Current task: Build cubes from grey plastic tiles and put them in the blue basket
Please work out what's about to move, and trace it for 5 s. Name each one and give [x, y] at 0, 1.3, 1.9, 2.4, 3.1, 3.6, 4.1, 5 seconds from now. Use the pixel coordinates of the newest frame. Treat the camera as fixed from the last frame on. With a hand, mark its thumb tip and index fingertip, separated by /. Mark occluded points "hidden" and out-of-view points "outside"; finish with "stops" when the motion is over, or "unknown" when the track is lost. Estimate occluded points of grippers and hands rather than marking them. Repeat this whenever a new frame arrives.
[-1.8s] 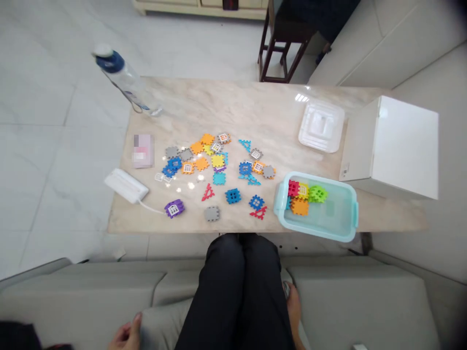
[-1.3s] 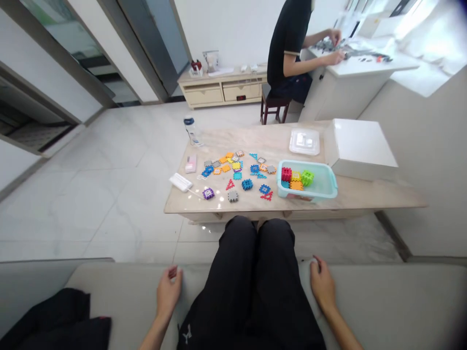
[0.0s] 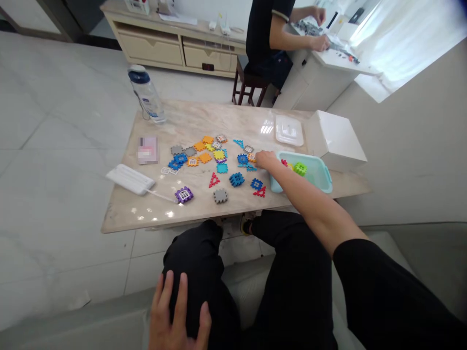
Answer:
grey square plastic tile: hidden [241, 189] [225, 180] [223, 190] [226, 183] [223, 186] [222, 184] [235, 183]
left hand: [200, 298]/[186, 277] [228, 227]/[230, 204] [231, 187]/[231, 183] [224, 192]/[223, 191] [229, 183]/[229, 186] [208, 175]/[206, 174] [203, 174]/[198, 166] [215, 173]/[210, 168]
right hand: [257, 163]/[258, 159] [239, 201]/[233, 182] [221, 182]/[224, 186] [220, 204]/[217, 198] [221, 192]/[222, 182] [224, 193]/[225, 184] [225, 194]/[223, 181] [241, 185]/[241, 175]

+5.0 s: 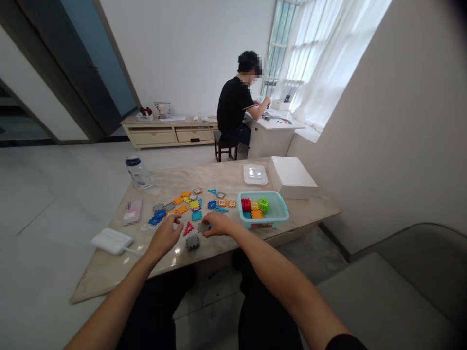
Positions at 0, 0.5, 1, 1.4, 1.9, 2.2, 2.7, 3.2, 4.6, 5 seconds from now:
grey square plastic tile: [202, 227] [201, 232] [197, 240] [197, 240] [197, 242] [197, 242] hidden hidden hidden hidden
left hand: [183, 221]/[182, 217] [174, 233]/[176, 228] [178, 235]/[180, 228] [177, 234]/[180, 230] [177, 235]/[180, 232] [177, 235]/[180, 233] [160, 236]/[165, 233] [159, 215]/[161, 212] [169, 207]/[166, 204] [202, 229]/[202, 228]
right hand: [206, 227]/[207, 219] [204, 240]/[201, 230] [201, 247]/[197, 238] [200, 248]/[196, 240] [200, 249]/[196, 240] [199, 249]/[197, 238] [196, 251]/[191, 231] [201, 235]/[201, 228] [192, 229]/[194, 225] [199, 237]/[188, 222]

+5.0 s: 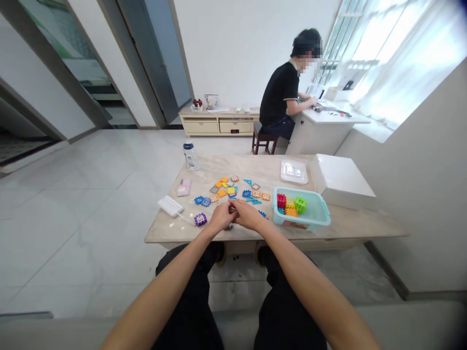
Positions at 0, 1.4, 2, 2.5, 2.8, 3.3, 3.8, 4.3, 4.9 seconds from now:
stack of grey plastic tiles: [229, 227] [229, 227] [229, 227] [229, 227] [229, 227] [229, 224] [237, 202] [236, 205] [236, 207]
left hand: [239, 212]/[238, 211] [224, 204]/[222, 207] [216, 204]/[217, 204] [213, 205]/[214, 205] [213, 205]/[214, 205] [210, 207]/[213, 205] [233, 215]/[229, 192] [245, 213]/[242, 198] [245, 215]/[242, 199]
right hand: [235, 219]/[227, 203] [230, 219]/[231, 209] [230, 228]/[232, 219] [232, 234]/[229, 220] [231, 234]/[227, 222] [229, 230]/[229, 224] [231, 198]/[234, 198] [232, 202]/[233, 202] [230, 204]/[230, 206]

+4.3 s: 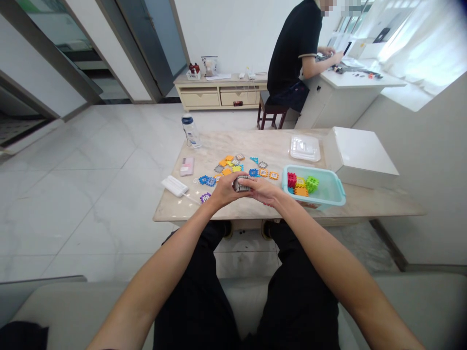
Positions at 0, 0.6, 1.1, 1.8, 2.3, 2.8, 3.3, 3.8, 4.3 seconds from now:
left hand: [252, 193]/[249, 177] [252, 195]/[249, 178] [250, 192]/[249, 177] [253, 198]/[249, 176] [252, 198]/[250, 177] [253, 198]/[249, 179] [251, 201]/[249, 175] [241, 183]/[238, 179] [247, 185]/[245, 184]

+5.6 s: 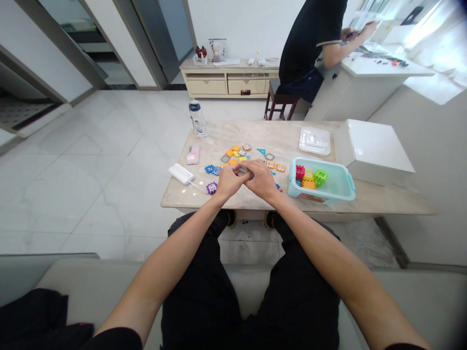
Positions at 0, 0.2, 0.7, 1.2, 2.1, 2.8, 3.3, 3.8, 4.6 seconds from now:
right hand: [245, 176]/[237, 166] [245, 177]/[242, 159] [247, 176]/[244, 163] [248, 176]/[241, 163] [248, 178]/[248, 166] [249, 178]/[249, 165] [247, 179]/[244, 166] stops

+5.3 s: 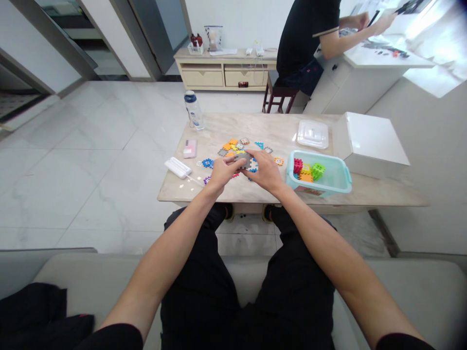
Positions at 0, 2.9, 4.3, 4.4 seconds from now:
stack of grey plastic tiles: [244, 160] [240, 186] [249, 175] [249, 175]
left hand: [247, 160]/[245, 160] [244, 183]/[238, 184] [223, 154]/[220, 146] [223, 154]/[220, 147]
right hand: [242, 170]/[244, 152] [236, 183]/[246, 186] [249, 201]/[251, 194] [247, 205]/[248, 197]

